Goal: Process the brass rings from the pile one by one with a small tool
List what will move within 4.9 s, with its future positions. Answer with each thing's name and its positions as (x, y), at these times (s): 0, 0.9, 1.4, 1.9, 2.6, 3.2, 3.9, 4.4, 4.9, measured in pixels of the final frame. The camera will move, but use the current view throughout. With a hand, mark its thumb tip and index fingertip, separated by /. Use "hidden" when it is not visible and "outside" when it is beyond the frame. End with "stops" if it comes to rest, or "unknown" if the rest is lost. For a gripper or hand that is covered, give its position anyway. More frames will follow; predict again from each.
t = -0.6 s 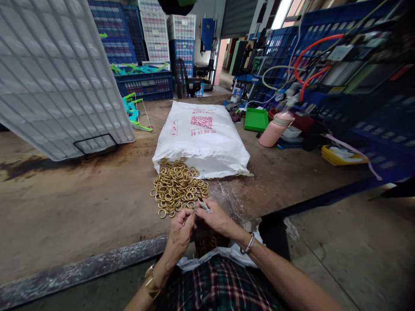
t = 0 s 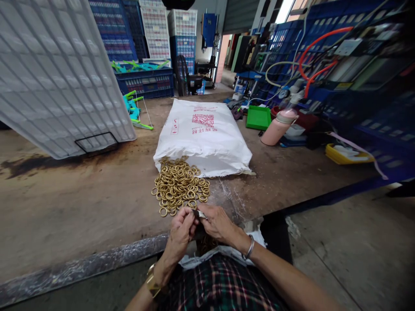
small white-handled knife: (200, 214) (200, 199) (192, 193) (194, 202) (200, 200) (201, 208) (196, 215) (198, 196) (198, 196)
handful of brass rings: hidden hidden (180, 233) (181, 225) hidden hidden hidden (179, 234) (177, 229)
brass ring: (195, 214) (202, 221) hidden hidden hidden hidden hidden hidden hidden
left hand: (193, 211)/(194, 219) (197, 220)/(197, 230) (185, 216)/(187, 213) (183, 204)/(185, 209) (190, 210)/(193, 214) (190, 210)/(190, 217) (191, 215)/(190, 225) (183, 213)/(185, 218) (183, 210)/(181, 215)
right hand: (204, 218)/(199, 220) (203, 204)/(199, 202) (196, 195)/(193, 194) (200, 205)/(193, 202) (192, 202)/(196, 213) (197, 209)/(196, 214) (201, 217)/(195, 214) (200, 199)/(199, 196) (201, 199)/(199, 196)

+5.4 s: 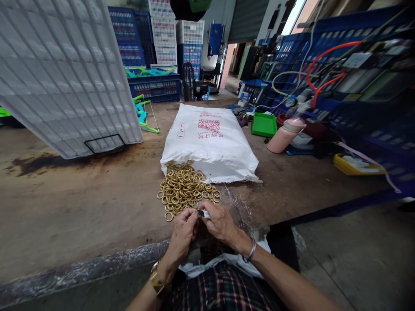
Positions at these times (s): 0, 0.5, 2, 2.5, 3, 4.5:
small white-handled knife: (205, 214) (208, 205) (208, 209) (210, 203) (214, 207) (221, 203)
handful of brass rings: hidden hidden (195, 240) (194, 235) (192, 231) hidden
left hand: (199, 209)/(198, 218) (201, 213)/(203, 218) (200, 218)/(202, 224) unknown
right hand: (203, 213)/(199, 212) (200, 206)/(204, 214) (213, 213)/(208, 200) (214, 210)/(210, 204) (214, 210)/(209, 209) (212, 203)/(215, 212)

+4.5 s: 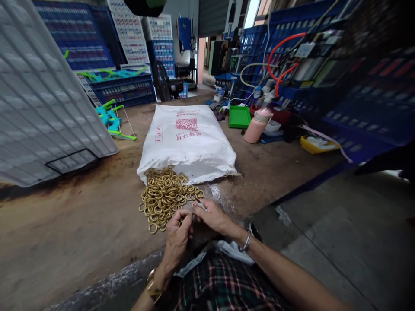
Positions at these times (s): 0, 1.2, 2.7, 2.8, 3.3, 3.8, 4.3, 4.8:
small white-handled knife: (202, 206) (196, 218) (205, 195) (203, 200) (198, 204) (196, 208) (197, 206) (193, 218)
brass ring: hidden hidden (198, 199) (195, 206) (188, 212) (187, 214) stops
left hand: (192, 213)/(192, 219) (190, 215)/(190, 222) (185, 214)/(184, 219) (185, 211)/(186, 215) (188, 213)/(190, 218) (188, 215)/(190, 221) (186, 216)/(188, 223) (184, 217)/(185, 225)
right hand: (194, 207)/(198, 215) (201, 221)/(195, 221) (200, 195)/(198, 197) (196, 199)/(195, 203) (190, 206)/(193, 215) (189, 210)/(192, 215) (190, 207)/(192, 216) (195, 221)/(191, 224)

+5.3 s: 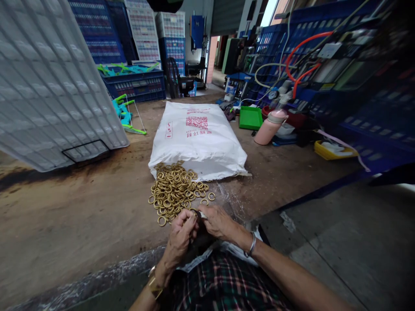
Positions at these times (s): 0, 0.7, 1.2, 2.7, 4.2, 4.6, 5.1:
small white-handled knife: (202, 215) (213, 194) (212, 204) (214, 224) (206, 200) (204, 200) (212, 201)
handful of brass rings: hidden (185, 232) (192, 228) hidden (209, 263) (208, 257) hidden
brass ring: hidden (204, 202) (203, 205) (211, 224) hidden hidden hidden
left hand: (194, 215)/(194, 225) (189, 212)/(190, 216) (197, 210)/(195, 212) (212, 222)/(211, 228) (212, 245)/(213, 246) (210, 244)/(212, 242) (209, 248)/(207, 244)
right hand: (204, 219)/(198, 218) (212, 197)/(210, 193) (205, 202)/(205, 205) (217, 229)/(212, 230) (207, 204)/(206, 199) (207, 204)/(205, 199) (209, 202)/(208, 200)

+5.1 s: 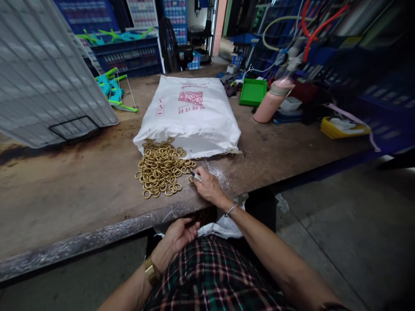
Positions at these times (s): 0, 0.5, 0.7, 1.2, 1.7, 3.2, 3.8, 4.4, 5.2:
small white-handled knife: (197, 177) (203, 191) (204, 196) (199, 206) (196, 199) (190, 188) (184, 182) (185, 189) (188, 194)
brass ring: (192, 180) (194, 194) (194, 198) (190, 204) (187, 203) (186, 206) (168, 216) stops
left hand: (193, 219)/(191, 216) (199, 218)/(201, 220) (198, 217)/(200, 229) (188, 203)/(191, 210) (187, 204)/(189, 211) (186, 208)/(190, 218) (167, 197)/(170, 205) (174, 196)/(177, 202) (173, 197)/(174, 203)
right hand: (194, 178)/(194, 176) (197, 192)/(196, 191) (197, 197)/(197, 197) (194, 208)/(192, 207) (190, 201)/(190, 206) (194, 192)/(191, 190) (184, 185)/(180, 184) (176, 190)/(179, 197) (182, 194)/(181, 201)

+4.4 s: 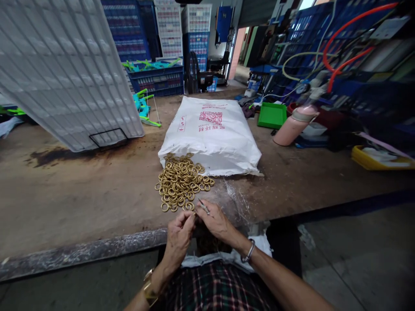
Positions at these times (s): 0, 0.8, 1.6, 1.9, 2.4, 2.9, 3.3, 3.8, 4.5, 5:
small white-handled knife: (204, 207) (207, 213) (198, 208) (194, 203) (198, 205) (201, 206) (200, 208) (201, 214) (196, 207) (189, 203)
brass ring: (188, 235) (189, 235) (180, 237) (178, 237) (178, 233) hidden hidden hidden hidden (173, 240)
brass ring: (195, 213) (196, 215) (193, 220) (181, 224) (179, 226) hidden hidden hidden hidden (174, 237)
brass ring: hidden hidden hidden hidden hidden (191, 211) (192, 213) (191, 214) (190, 222) (174, 234)
left hand: (195, 213)/(196, 220) (194, 214)/(193, 221) (192, 221)/(192, 232) (182, 216)/(182, 221) (183, 211)/(182, 214) (191, 213)/(191, 216) (190, 212)/(191, 224) (188, 213)/(187, 221) (188, 222)/(187, 232) (176, 217)/(177, 218)
right hand: (196, 207)/(198, 214) (201, 212)/(200, 219) (202, 212)/(199, 211) (196, 206)/(195, 203) (201, 208)/(195, 205) (194, 206)/(194, 211) (194, 208)/(195, 215) (199, 216)/(194, 218) (201, 214)/(197, 210) (193, 208)/(192, 203)

